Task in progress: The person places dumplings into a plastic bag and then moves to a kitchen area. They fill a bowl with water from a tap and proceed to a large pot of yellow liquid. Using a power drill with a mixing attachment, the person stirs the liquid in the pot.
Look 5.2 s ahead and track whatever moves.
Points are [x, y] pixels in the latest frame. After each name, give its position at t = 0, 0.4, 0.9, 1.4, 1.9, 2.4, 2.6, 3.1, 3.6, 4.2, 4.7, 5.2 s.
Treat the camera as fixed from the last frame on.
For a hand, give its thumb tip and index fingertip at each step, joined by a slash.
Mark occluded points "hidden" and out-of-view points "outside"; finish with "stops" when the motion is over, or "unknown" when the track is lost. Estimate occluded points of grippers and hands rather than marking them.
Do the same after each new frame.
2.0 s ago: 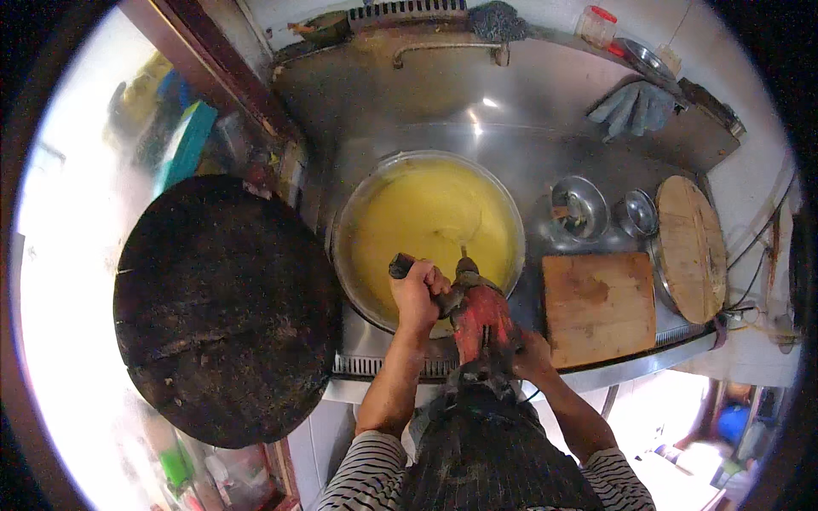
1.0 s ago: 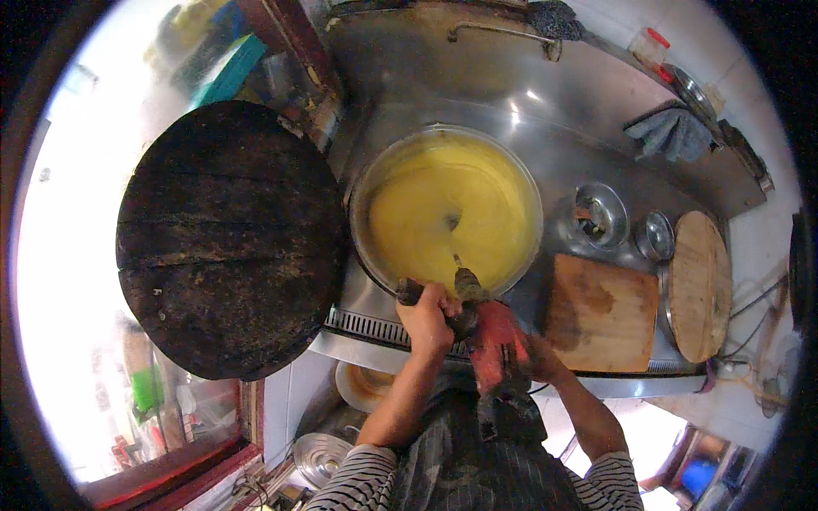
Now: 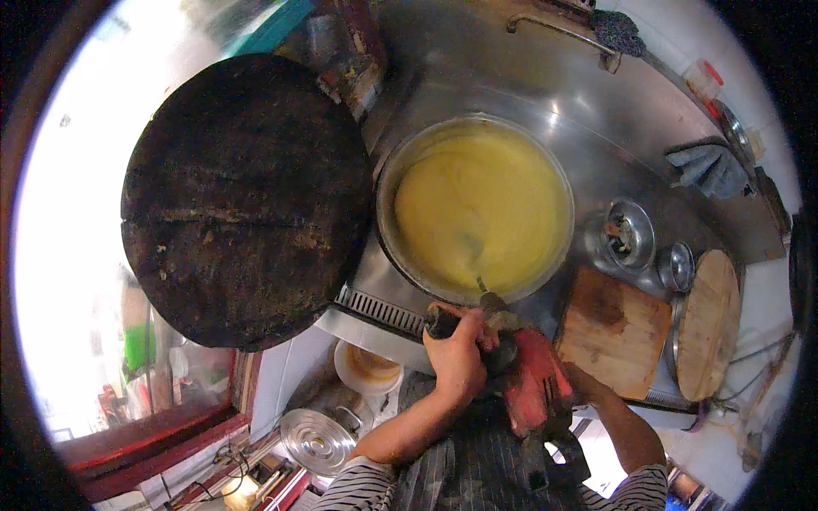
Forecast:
red power drill mixer: [530, 377] [497, 319] [507, 294] [511, 361] [466, 310] [499, 276] [508, 298] [474, 366] [496, 345] [505, 352] [530, 339] [482, 338]
left hand: [474, 309]/[462, 320] [441, 235]/[433, 243] [479, 208]/[471, 215] [471, 269]/[461, 276] [404, 226]/[393, 234] [475, 185]/[467, 190] [496, 207]/[485, 213] [434, 270]/[424, 282] [449, 271]/[442, 274] [462, 288]/[451, 292] [505, 262]/[494, 266] [425, 258]/[415, 266]
right hand: [539, 396]/[536, 377] [506, 353]/[504, 325] [504, 332]/[509, 313] [517, 404]/[509, 377] [489, 363]/[477, 320] [493, 322]/[495, 296] [501, 344]/[509, 318] [494, 418]/[483, 380] [503, 382]/[500, 345] [508, 386]/[499, 352] [524, 369]/[525, 342] [502, 386]/[490, 351]

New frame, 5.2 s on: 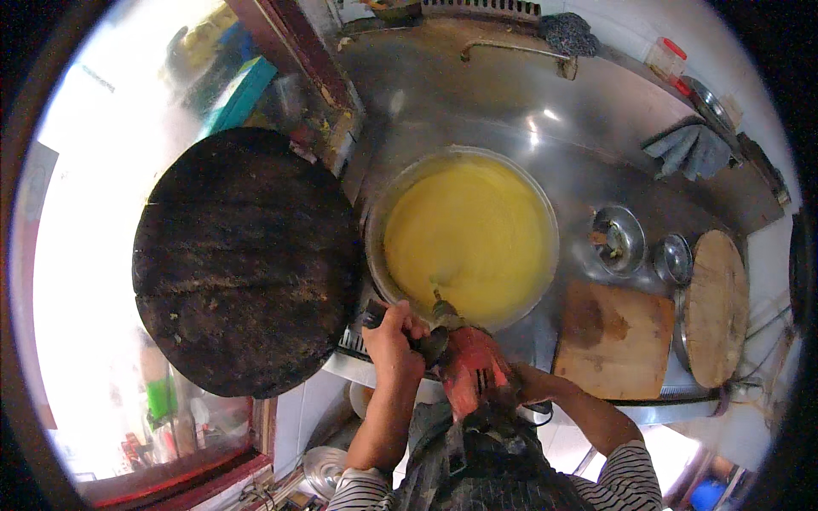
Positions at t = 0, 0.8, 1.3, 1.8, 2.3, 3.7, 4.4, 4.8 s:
red power drill mixer: [473, 368] [503, 323] [469, 388] [497, 382] [481, 352] [477, 328] [542, 257] [554, 258]
left hand: [406, 304]/[397, 313] [477, 244]/[468, 250] [412, 316]/[404, 322] [433, 324]/[427, 329] [412, 288]/[405, 293] [432, 251]/[433, 245] [601, 241]/[601, 230] [603, 247]/[601, 240]
right hand: [503, 409]/[488, 377] [498, 366]/[505, 338] [499, 432]/[487, 406] [511, 412]/[503, 378] [495, 380]/[491, 354] [495, 405]/[489, 392] [536, 358]/[533, 345] [538, 362]/[537, 348]

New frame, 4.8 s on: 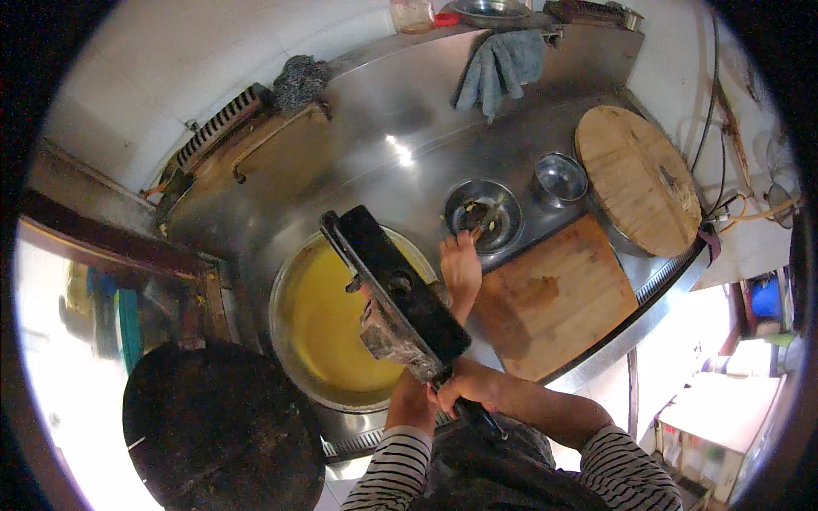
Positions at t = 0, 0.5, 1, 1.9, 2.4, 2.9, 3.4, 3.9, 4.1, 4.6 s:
red power drill mixer: [399, 313] [407, 340] [363, 382] [362, 390] [382, 444] [341, 430] [361, 384] [402, 430] [388, 452] [393, 428]
metal scraper with wooden handle: [473, 226] [453, 404] [234, 413] [251, 365] [267, 428] [235, 431] [256, 368] [283, 414] [270, 450] [278, 449]
left hand: [469, 239]/[463, 233] [454, 420]/[451, 408] [273, 415]/[269, 397] [297, 381]/[290, 380] [308, 434]/[304, 430] [272, 426]/[268, 426] [302, 374]/[295, 373] [328, 418]/[323, 417] [309, 450]/[306, 449] [320, 441]/[312, 436]
right hand: [443, 410]/[436, 398] [451, 426]/[436, 410] [428, 448]/[413, 439] [408, 418]/[399, 392] [443, 470]/[427, 456] [403, 449]/[381, 425] [390, 409]/[385, 383] [445, 451]/[434, 427] [456, 468]/[436, 450] [445, 434]/[426, 411]

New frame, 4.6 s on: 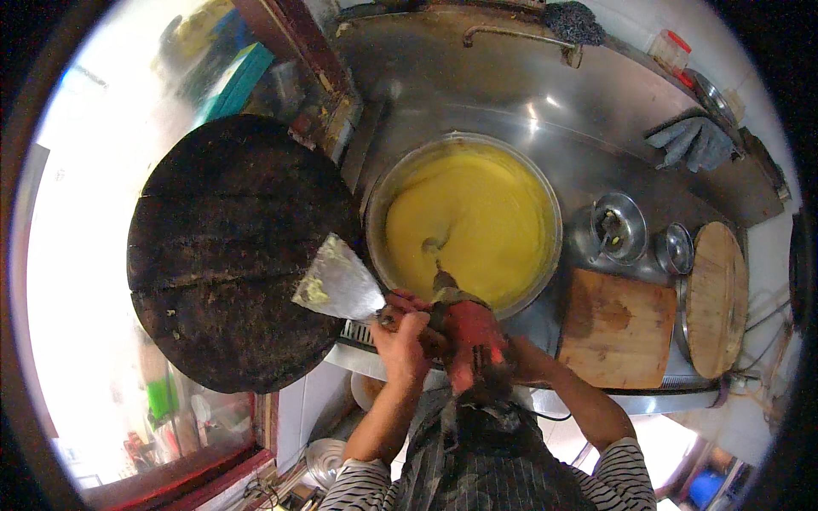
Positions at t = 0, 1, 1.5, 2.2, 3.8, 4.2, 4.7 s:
red power drill mixer: [474, 342] [470, 292] [506, 326] [456, 357] [504, 305] [487, 337] [536, 258]
metal scraper with wooden handle: [358, 295] [359, 228] [417, 244] [333, 305] [426, 210] [409, 219] [385, 276]
left hand: [417, 312]/[408, 303] [419, 251]/[410, 247] [468, 282]/[459, 273] [395, 324]/[386, 322] [474, 253]/[466, 249] [453, 260]/[451, 253] [404, 288]/[395, 280]
right hand: [494, 379]/[489, 347] [486, 336]/[482, 300] [506, 376]/[510, 346] [489, 400]/[474, 363] [500, 348]/[505, 326] [490, 406]/[487, 383] [529, 355]/[516, 330]

